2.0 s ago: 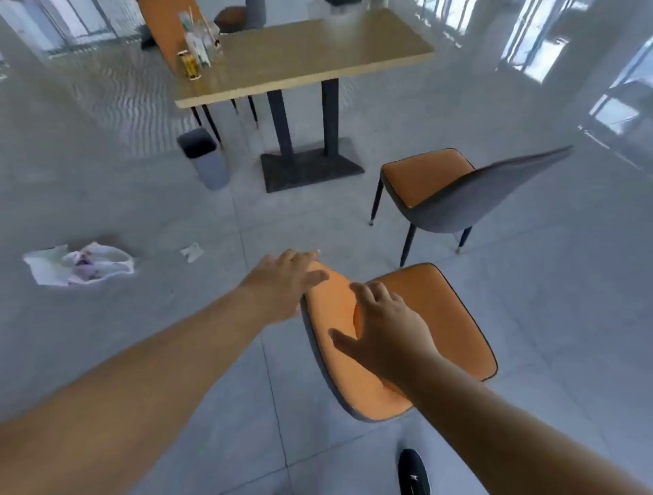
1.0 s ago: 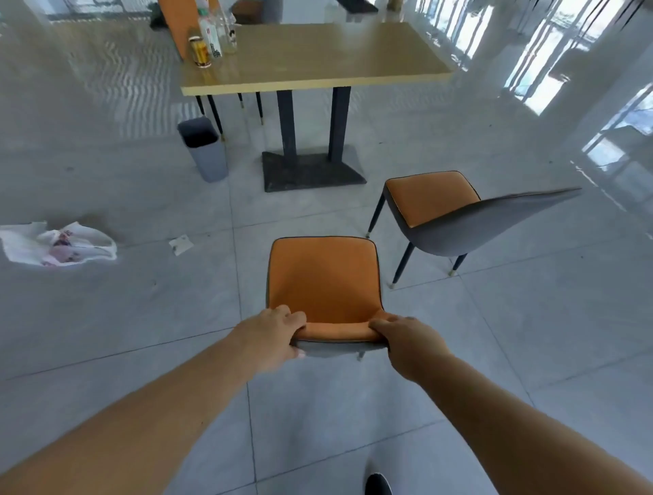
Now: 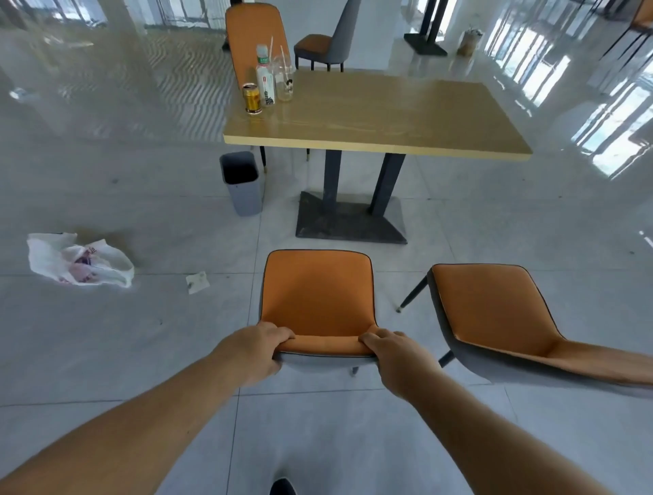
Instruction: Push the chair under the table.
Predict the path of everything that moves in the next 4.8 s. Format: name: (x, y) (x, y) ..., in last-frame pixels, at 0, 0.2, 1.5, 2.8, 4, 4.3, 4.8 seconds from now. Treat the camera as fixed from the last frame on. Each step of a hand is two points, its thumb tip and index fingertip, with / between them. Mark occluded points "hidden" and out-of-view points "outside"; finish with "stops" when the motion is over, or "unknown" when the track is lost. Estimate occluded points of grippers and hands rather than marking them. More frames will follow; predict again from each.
orange chair with grey back: (318, 304) (316, 271) (321, 213) (321, 213) (321, 213) (329, 202) (338, 187)
orange chair with grey back: (510, 327) (510, 327) (510, 327) (530, 318) (455, 194) (456, 187) (445, 185)
left hand: (284, 356)/(296, 336) (284, 305)/(295, 289) (370, 202)/(358, 169) (599, 373)/(598, 365) (464, 213)/(459, 203) (395, 202)/(391, 189) (358, 206)/(363, 201)
right hand: (374, 357)/(359, 340) (365, 306)/(354, 294) (418, 203)/(425, 171) outside/(635, 356) (506, 213)/(496, 207) (464, 211)/(459, 205) (443, 216)/(441, 216)

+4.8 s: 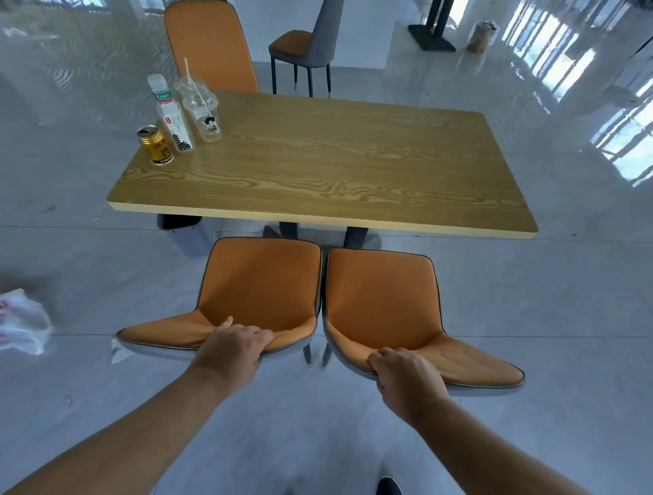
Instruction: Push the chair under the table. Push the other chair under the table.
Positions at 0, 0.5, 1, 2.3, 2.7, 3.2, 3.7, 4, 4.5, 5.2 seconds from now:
orange chair with grey back: (393, 316) (407, 323) stops
left hand: (251, 355)/(263, 342) (400, 202)/(368, 144) unknown
right hand: (383, 376)/(380, 375) (471, 216)/(502, 166) unknown

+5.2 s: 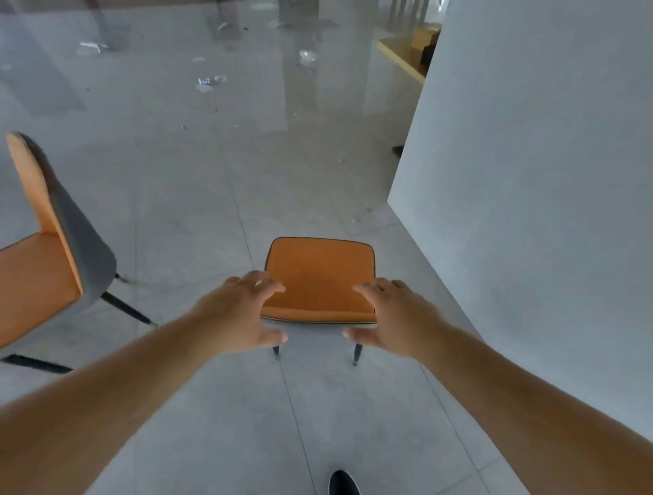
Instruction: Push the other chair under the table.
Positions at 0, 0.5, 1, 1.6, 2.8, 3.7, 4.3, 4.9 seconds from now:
orange chair with grey back: (319, 286) (310, 297) (198, 351) outside outside stops
orange chair with grey back: (51, 260) (51, 260) (51, 260) (51, 260) (51, 260) (11, 246) (16, 275) outside
left hand: (290, 336)/(285, 282) (271, 344)/(262, 336) (126, 463)/(110, 459) outside outside (10, 154)/outside (24, 194)/(2, 189) outside
right hand: (344, 328)/(356, 281) (349, 340)/(337, 318) (222, 399)/(201, 383) outside outside (2, 142)/outside (22, 168)/(9, 177) outside

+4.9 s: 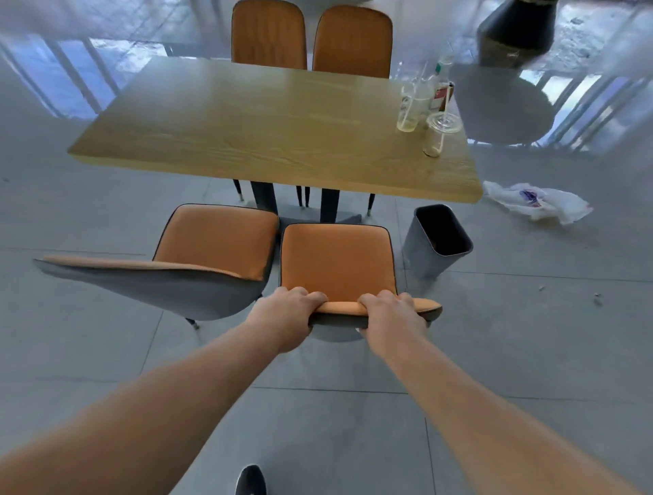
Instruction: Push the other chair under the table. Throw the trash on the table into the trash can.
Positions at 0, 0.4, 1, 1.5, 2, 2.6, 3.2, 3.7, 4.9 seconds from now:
orange chair with grey back: (194, 263) (188, 256) (186, 254) (409, 158) stops
orange chair with grey back: (339, 276) (327, 266) (324, 263) (233, 412) stops
short clear plastic cup with straw: (439, 135) (439, 135) (439, 135) (439, 135) (439, 135) (439, 135) (439, 135) (439, 135) (488, 136)
left hand: (308, 317)/(327, 300) (217, 288)/(218, 263) (214, 261)/(205, 248) outside outside outside outside (500, 101)/(456, 125) (455, 153)/(426, 164)
right hand: (359, 325)/(359, 308) (304, 309)/(313, 281) (257, 282)/(277, 267) (588, 19)/outside outside outside outside (502, 73)/(466, 60) (504, 139)/(487, 123)

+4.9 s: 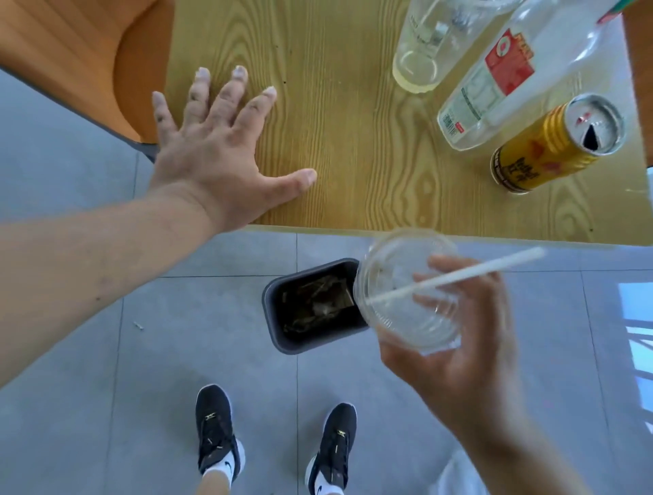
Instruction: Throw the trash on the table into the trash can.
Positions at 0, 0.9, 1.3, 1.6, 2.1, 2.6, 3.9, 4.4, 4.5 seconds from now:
gold drink can: (556, 145) (556, 145) (552, 146) (469, 235) (352, 298) (313, 276) hidden hidden hidden
clear plastic bottle with red label: (515, 71) (515, 71) (515, 71) (515, 71) (515, 71) (515, 71) (311, 305) (313, 297) (313, 297)
right hand: (381, 326)/(433, 261) (562, 165)/outside (513, 148)/(625, 94) (436, 253)/(541, 175) (325, 322)/(369, 251) (508, 133)/(626, 81) (307, 325)/(316, 283) (322, 284)/(336, 260) (363, 224)/(383, 211)

